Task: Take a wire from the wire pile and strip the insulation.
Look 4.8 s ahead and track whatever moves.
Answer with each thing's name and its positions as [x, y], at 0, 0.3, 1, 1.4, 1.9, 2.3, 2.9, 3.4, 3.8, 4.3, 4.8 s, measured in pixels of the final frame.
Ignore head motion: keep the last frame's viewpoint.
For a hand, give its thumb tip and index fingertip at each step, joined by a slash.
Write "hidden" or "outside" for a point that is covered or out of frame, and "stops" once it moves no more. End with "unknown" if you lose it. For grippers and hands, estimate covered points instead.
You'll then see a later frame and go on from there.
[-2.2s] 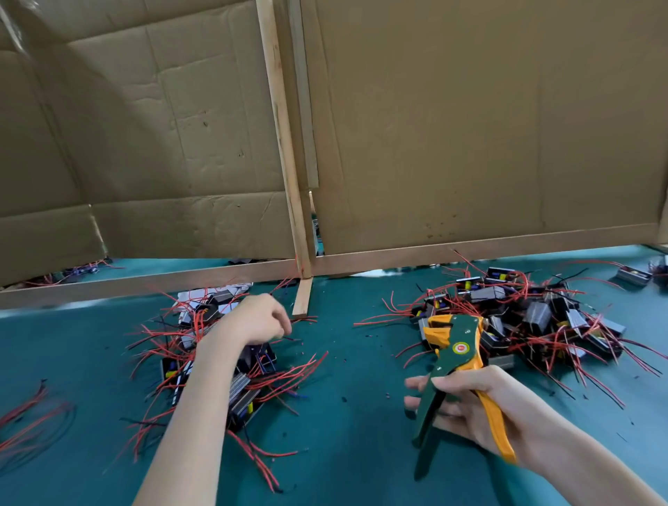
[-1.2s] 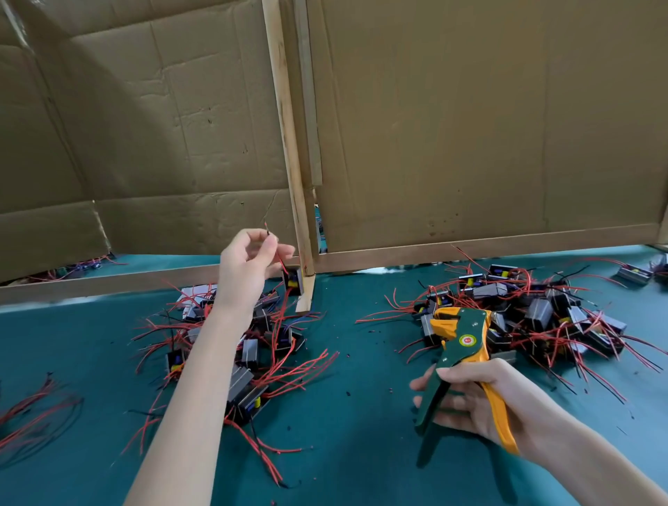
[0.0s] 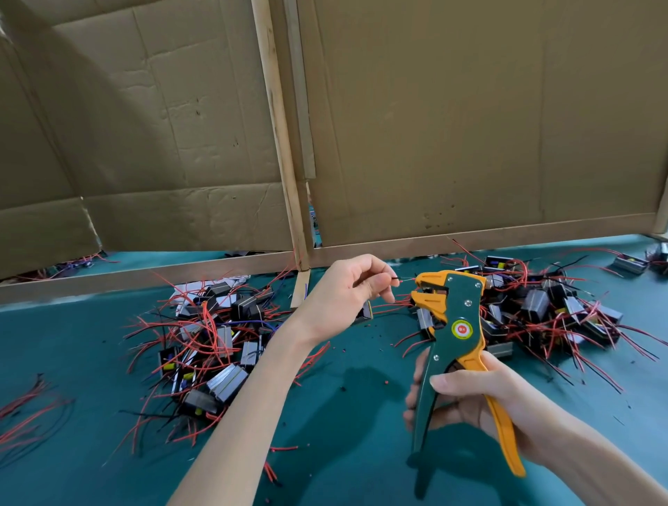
small grey module with wire leads: [364, 311] [365, 318] [358, 332] [364, 307] [357, 325] [353, 324] [346, 335] [415, 257] [525, 275] stops
left hand: [385, 273]/[397, 284] [389, 277]/[399, 289] [390, 289]/[397, 300] [387, 278]/[390, 285] [398, 287]/[399, 297] [399, 290]/[403, 301] [383, 296]/[384, 306] [422, 236]/[427, 241] [455, 278]/[478, 273] [293, 319]/[291, 321] [293, 306]/[290, 309]
right hand: [426, 396]/[410, 383] [429, 400]/[412, 381] [416, 392]/[432, 407] [427, 403]/[414, 386] [424, 403]/[416, 393] [419, 409]/[413, 399] [413, 407]/[408, 401] [424, 397]/[413, 394] [433, 386]/[422, 391] [429, 391]/[419, 389] [433, 382]/[423, 385]

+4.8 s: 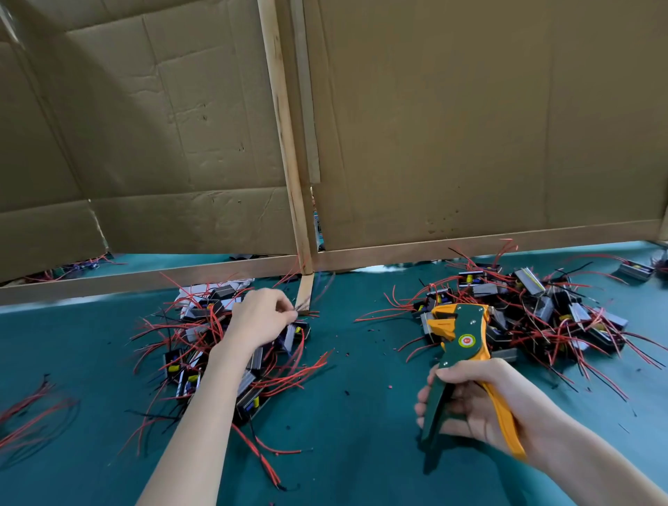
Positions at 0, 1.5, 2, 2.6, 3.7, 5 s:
green and yellow wire stripper: [464, 358] [470, 355] [471, 349] [472, 354] [485, 340] [470, 362]
small grey module with wire leads: [293, 336] [370, 348] [396, 285] [387, 302] [371, 305] [381, 324]
left hand: [297, 309]/[294, 312] [362, 350]/[378, 335] [399, 276]/[399, 264] [400, 280]/[404, 298] [384, 278]/[380, 290] [398, 306]/[400, 321]
right hand: [437, 387]/[426, 390] [440, 377]/[431, 385] [439, 377]/[426, 379] [439, 400]/[422, 390] [455, 379]/[432, 364] [436, 412]/[445, 417]

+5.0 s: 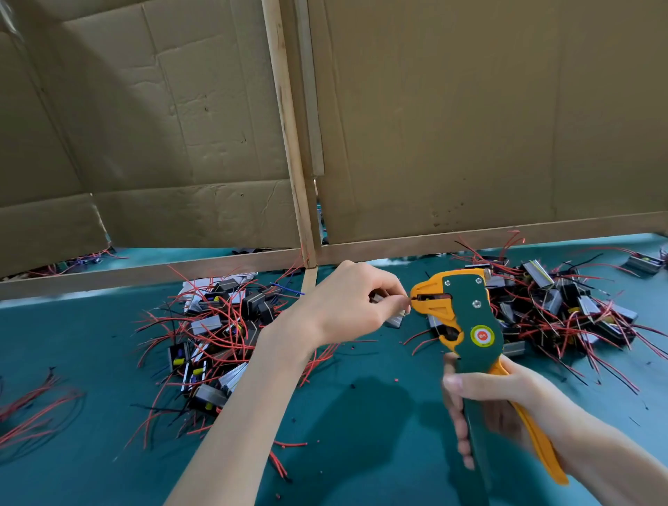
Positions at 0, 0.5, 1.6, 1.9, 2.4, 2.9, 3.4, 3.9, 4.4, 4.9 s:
green and yellow wire stripper: [480, 355] [470, 346] [471, 352] [470, 353] [470, 353] [471, 352] [476, 348] [485, 336] [479, 348] [475, 357]
small grey module with wire leads: [391, 315] [369, 276] hidden hidden hidden hidden hidden hidden hidden hidden
small grey module with wire leads: [301, 323] [301, 323] [301, 323] [309, 327] [346, 321] [380, 353] [378, 320] [382, 292] [377, 314] [365, 320]
left hand: [406, 298]/[407, 314] [392, 272]/[397, 271] [289, 323]/[307, 310] [307, 304]/[314, 303] [318, 324]/[355, 335] [352, 340]/[390, 324] [386, 320]/[394, 324] [390, 262]/[406, 265] [410, 286]/[417, 299] [404, 293]/[411, 308]
right hand: [447, 404]/[454, 410] [452, 400]/[429, 390] [451, 383]/[439, 387] [451, 386]/[436, 388] [448, 389]/[437, 390] [449, 386]/[438, 387] [453, 372]/[441, 381] [456, 377]/[436, 364] [442, 391]/[433, 382] [430, 396]/[444, 409]

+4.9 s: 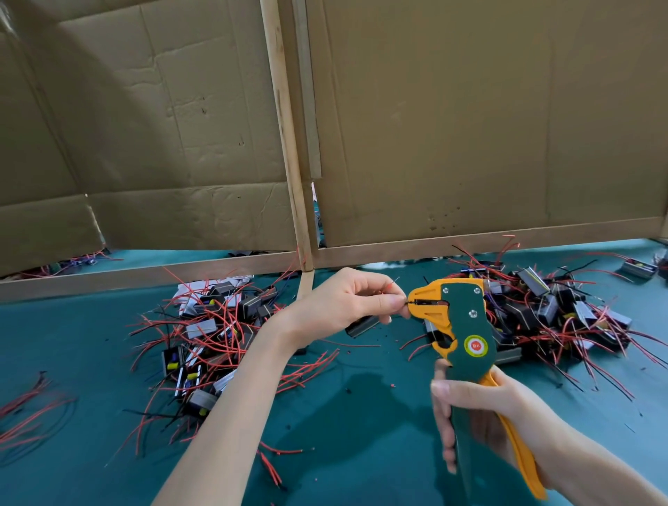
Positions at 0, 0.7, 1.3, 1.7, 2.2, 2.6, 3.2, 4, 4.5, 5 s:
green and yellow wire stripper: [473, 364] [482, 350] [471, 358] [476, 353] [476, 352] [477, 352] [475, 357] [463, 362] [459, 362] [465, 359]
small grey module with wire leads: [362, 326] [366, 312] [368, 290] [373, 297] [377, 300] [381, 291] [380, 287] [371, 297] [409, 234] [504, 304]
left hand: [402, 299]/[408, 313] [396, 295]/[406, 293] [397, 291]/[407, 300] [376, 272]/[391, 274] [385, 272]/[409, 280] [393, 275]/[400, 275] [408, 290]/[409, 296] [394, 301]/[399, 306] [447, 247]/[415, 225] [434, 286]/[426, 244]
right hand: [427, 404]/[441, 417] [448, 401]/[432, 382] [442, 408]/[428, 396] [448, 400]/[432, 391] [447, 401]/[433, 393] [453, 402]/[433, 393] [445, 409]/[433, 399] [419, 398]/[447, 431] [434, 407]/[420, 406] [441, 393]/[430, 398]

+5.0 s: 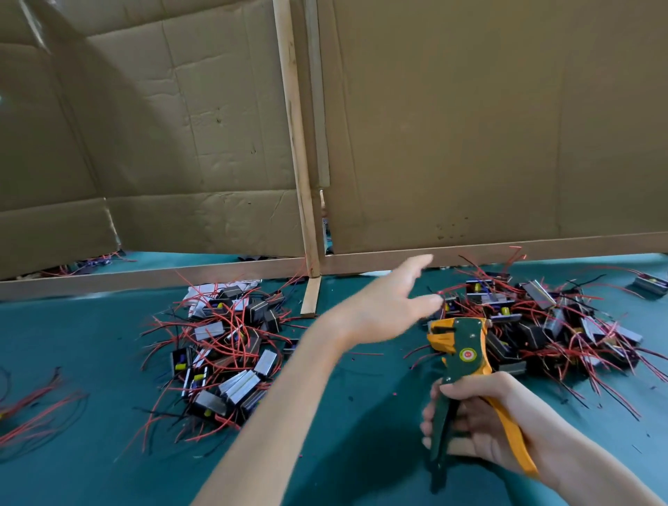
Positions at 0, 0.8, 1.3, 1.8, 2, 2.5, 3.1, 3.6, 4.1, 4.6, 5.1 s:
green and yellow wire stripper: [467, 370] [475, 369] [476, 368] [474, 368] [474, 367] [472, 370] [470, 377] [468, 382] [469, 381] [487, 358] [473, 368]
small grey module with wire leads: [291, 349] [336, 356] [352, 363] [366, 359] [365, 361] [357, 338] [360, 343] [356, 346] [357, 348] [345, 340] [360, 341]
left hand: [437, 297]/[431, 255] [333, 358]/[343, 347] [345, 331]/[338, 326] [363, 343]/[374, 333] [373, 326]/[380, 334] [400, 303]/[401, 308] [410, 310]/[410, 317] [407, 318]/[405, 321] [398, 312]/[402, 316] [368, 287]/[392, 308] [401, 305]/[408, 305]
right hand: [442, 404]/[431, 409] [448, 395]/[436, 396] [448, 397]/[437, 395] [447, 393]/[438, 397] [446, 408]/[435, 398] [440, 415]/[430, 403] [434, 421]/[430, 415] [432, 428]/[432, 423] [427, 435]/[436, 427] [445, 401]/[433, 384] [445, 417]/[430, 407]

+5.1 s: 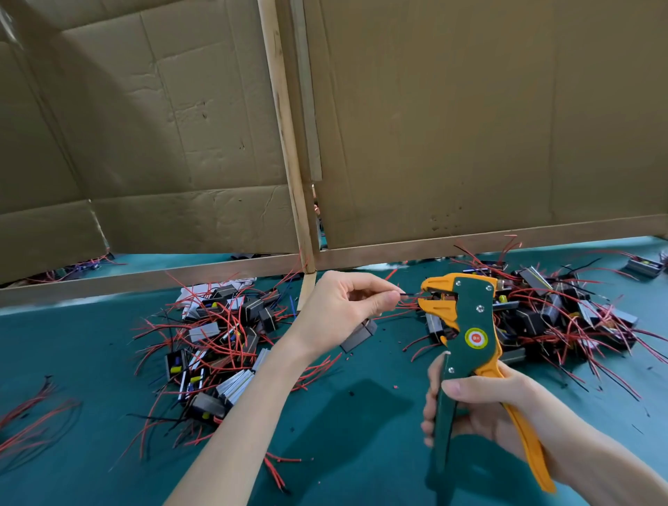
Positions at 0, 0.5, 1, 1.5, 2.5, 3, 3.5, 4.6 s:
small grey module with wire leads: [358, 335] [359, 338] [356, 350] [354, 292] hidden hidden hidden hidden
small grey module with wire leads: [261, 360] hidden hidden hidden hidden [310, 304] [290, 242] [359, 336]
left hand: [398, 297]/[406, 296] [408, 301]/[415, 315] [395, 310]/[404, 323] [378, 283]/[386, 288] [259, 355]/[271, 342] [315, 300]/[313, 279] [289, 244]/[280, 209] [337, 331]/[348, 322]
right hand: [447, 407]/[431, 398] [443, 419]/[435, 414] [429, 406]/[436, 418] [450, 391]/[428, 377] [447, 389]/[431, 390] [448, 382]/[434, 385] [448, 376]/[436, 381] [452, 372]/[440, 377]

